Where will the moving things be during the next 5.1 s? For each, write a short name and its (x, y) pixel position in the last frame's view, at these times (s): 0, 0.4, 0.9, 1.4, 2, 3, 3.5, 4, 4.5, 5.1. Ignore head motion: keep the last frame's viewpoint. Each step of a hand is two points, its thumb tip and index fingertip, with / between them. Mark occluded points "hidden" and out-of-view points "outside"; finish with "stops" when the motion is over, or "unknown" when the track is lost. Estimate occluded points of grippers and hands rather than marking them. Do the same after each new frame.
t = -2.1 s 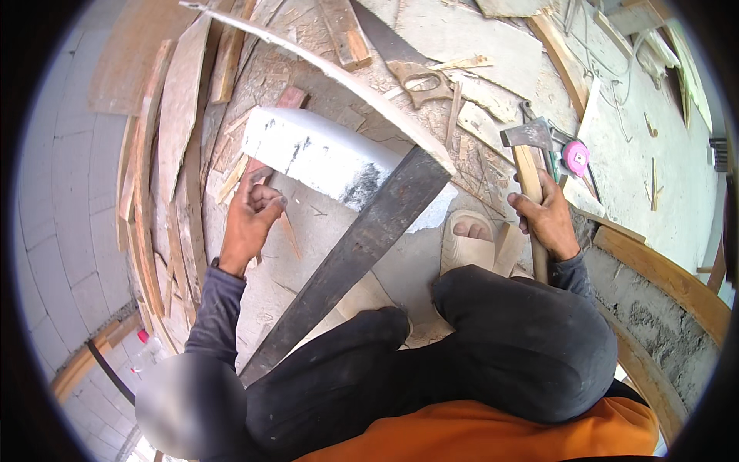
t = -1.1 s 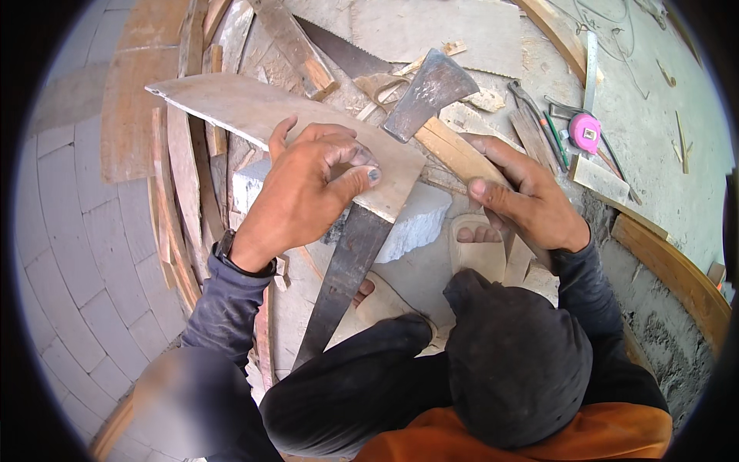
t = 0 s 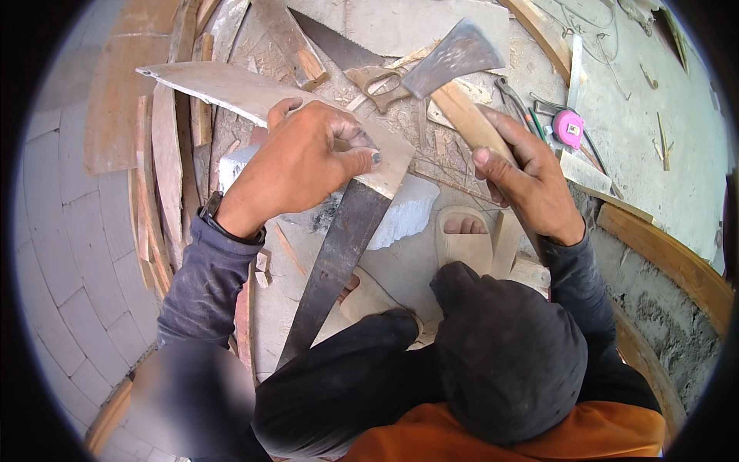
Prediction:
hatchet with wooden handle: (471, 121) (470, 136) (480, 110) (468, 128) (471, 138) (436, 181) (527, 132) (503, 154) (490, 156) (484, 154)
left hand: (366, 166)/(350, 154) (354, 212)/(322, 149) (376, 246)/(337, 181) (374, 244)/(336, 188) (374, 242)/(338, 186) (378, 242)/(341, 186) (208, 221)/(212, 217) (316, 231)/(317, 216) stops
right hand: (465, 178)/(463, 139) (485, 161)/(482, 124) (472, 155)/(468, 115) (467, 178)/(463, 125) (464, 184)/(470, 134) (454, 188)/(455, 139) (512, 135)/(509, 115) (493, 176)/(499, 163) (483, 180)/(486, 160) (477, 175)/(478, 159)

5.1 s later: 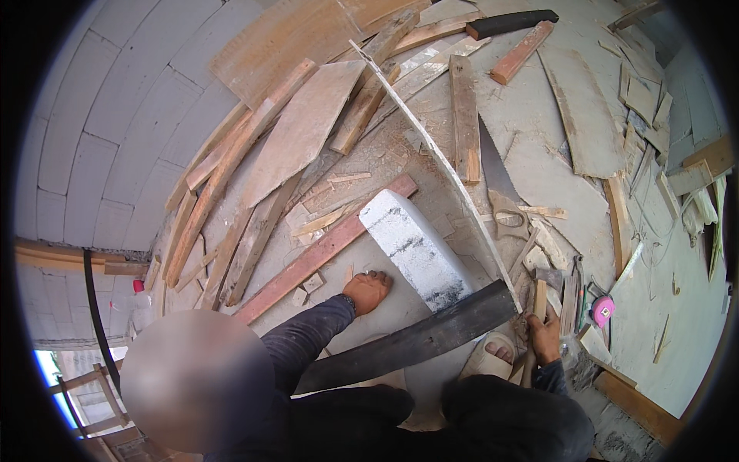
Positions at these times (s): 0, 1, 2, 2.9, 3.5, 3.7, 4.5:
hatchet with wooden handle: (540, 303) hidden (546, 307) (586, 323) (643, 348) (492, 181) (328, 124)
long reddish wooden beam: (303, 268) (303, 268) (295, 273) (267, 246) (184, 317) (150, 317) (156, 268)
left hand: (377, 289)/(382, 279) (394, 289)/(394, 285) (311, 253)/(317, 257) (269, 259)/(257, 242) (151, 326)/(161, 289) (116, 318)/(127, 279) (127, 247)/(137, 222)
right hand: (528, 315)/(533, 304) (540, 309)/(549, 295) (534, 319)/(538, 313) (575, 344)/(585, 335) (610, 378)/(626, 373) (459, 227)/(487, 231) (309, 122)/(320, 131)

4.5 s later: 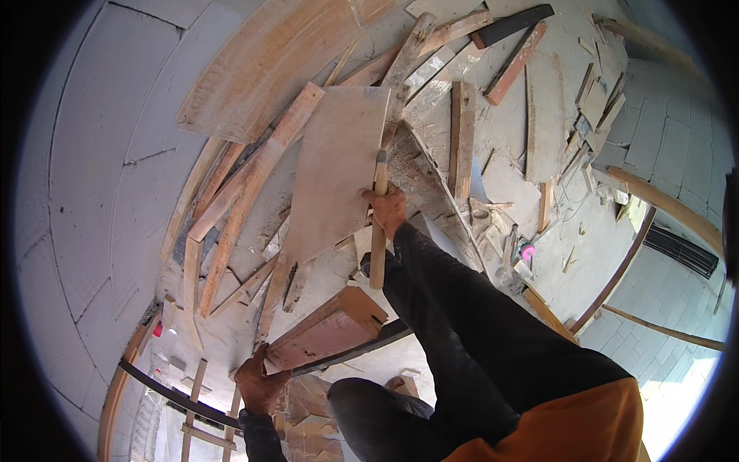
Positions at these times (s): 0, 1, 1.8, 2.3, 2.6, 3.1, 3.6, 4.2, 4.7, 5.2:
hatchet with wooden handle: (381, 191) (439, 109) (438, 121) (445, 154) (402, 220) (390, 192) (415, 195) (438, 145) (438, 141) (456, 133)
long reddish wooden beam: (289, 350) (320, 255) (340, 214) (321, 198) (334, 192) (337, 182) (351, 173) (381, 196) (377, 186) (361, 176)
thin pale plywood panel: (445, 191) (445, 191) (445, 191) (445, 191) (445, 191) (445, 191) (445, 191) (453, 189) (460, 204) (467, 223)
left hand: (289, 368)/(264, 344) (281, 296)/(277, 268) (287, 256)/(280, 235) (303, 229)/(284, 202) (312, 223)/(295, 200) (314, 215)/(298, 194) (322, 200)/(309, 174) (335, 223)/(329, 198) (324, 200)/(334, 189) (317, 178)/(319, 175)
right hand: (364, 190)/(369, 191) (429, 152)/(432, 120) (410, 132)/(411, 126) (428, 160)/(435, 155) (405, 228)/(412, 219) (390, 204)/(396, 189) (420, 210)/(428, 192) (426, 161)/(440, 150) (426, 156)/(437, 147) (445, 146)/(455, 138)

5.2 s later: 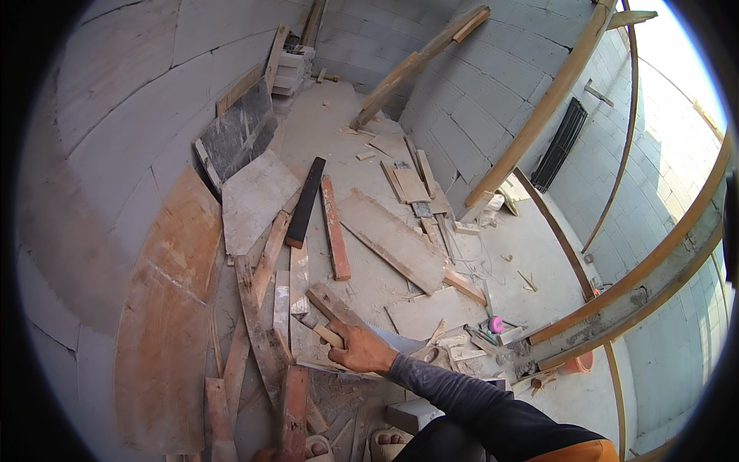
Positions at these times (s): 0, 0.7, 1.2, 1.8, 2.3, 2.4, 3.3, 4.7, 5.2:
hatchet with wooden handle: (327, 335) (303, 356) (293, 329) (398, 387) (534, 427) (545, 437) outside hidden hidden
long reddish wooden beam: (293, 430) (302, 411) stops
hand saw with wooden handle: (402, 343) (402, 343) (402, 343) (402, 343) (402, 343) (402, 343) (403, 348) outside hidden
thin pale plywood panel: (416, 379) (444, 374) (468, 370) stops
left hand: (282, 453)/(283, 449) (257, 442)/(265, 442) (233, 320)/(248, 332) (353, 350)/(372, 384) (496, 392)/(499, 451) (509, 403)/(497, 453) outside unknown
right hand: (329, 353)/(332, 339) (308, 372)/(305, 354) (292, 354)/(289, 331) (461, 447)/(436, 436) (554, 443)/(514, 425) (567, 455)/(525, 431) (442, 358)/(444, 352) unknown

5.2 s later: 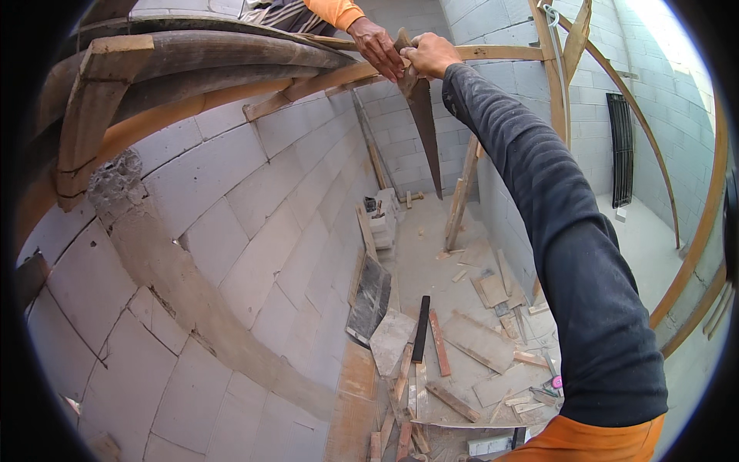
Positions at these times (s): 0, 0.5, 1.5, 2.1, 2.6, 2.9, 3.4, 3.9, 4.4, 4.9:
hatchet with wooden handle: (335, 446) (351, 453) (426, 400) (400, 412) (397, 408) (420, 397) (424, 400) (416, 400) stops
thin pale plywood panel: (473, 426) (473, 426) (473, 426) (473, 426) (473, 426) (473, 426) (473, 426) (458, 421) stops
left hand: outside (320, 444)/(333, 451) (393, 415)/(393, 408) (402, 420)/(400, 409) (398, 418)/(401, 408) (395, 439)/(396, 440) (410, 448)/(401, 449) (414, 449)/(404, 447) (413, 432)/(410, 432) (415, 415)/(416, 417)
right hand: (403, 48)/(412, 51) (395, 297)/(396, 266) (423, 410)/(427, 408) (407, 418)/(404, 411) (403, 417)/(402, 410) (423, 408)/(425, 403) (426, 408)/(428, 405) (422, 409)/(422, 406) stops

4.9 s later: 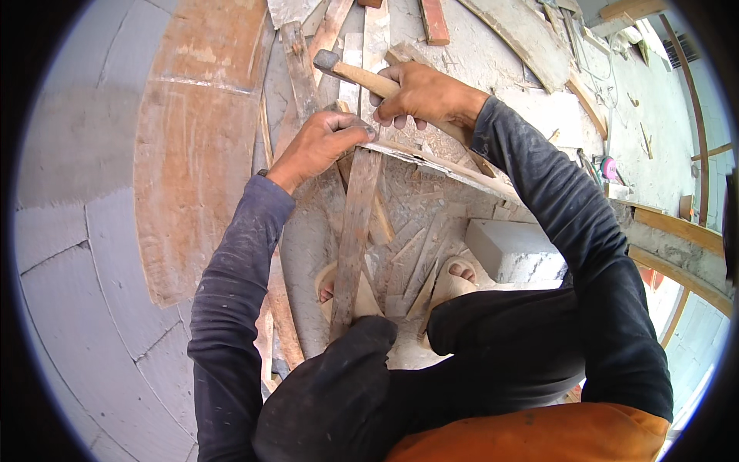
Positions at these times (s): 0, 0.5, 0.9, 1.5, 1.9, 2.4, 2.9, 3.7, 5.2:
hatchet with wooden handle: (369, 80) (375, 84) (439, 77) (444, 111) (440, 106) (439, 102) (439, 97) (428, 120) (387, 114)
long reddish wooden beam: (352, 248) (352, 248) (352, 248) (352, 248) (352, 248) (352, 248) (352, 248) (321, 257) (350, 255)
left hand: (368, 134)/(367, 141) (376, 135)/(373, 138) (382, 134)/(376, 133) (377, 133)/(371, 134) (376, 132)/(369, 135) (376, 131)/(368, 132) (374, 135)/(369, 133) (325, 156)/(332, 161) (357, 156)/(372, 170)
right hand: (380, 118)/(382, 105) (379, 121)/(381, 107) (442, 88)/(439, 83) (459, 132)/(454, 99) (457, 132)/(458, 105) (454, 126)/(453, 105) (452, 117)/(451, 90) (430, 165)/(438, 126) (406, 155)/(408, 118)

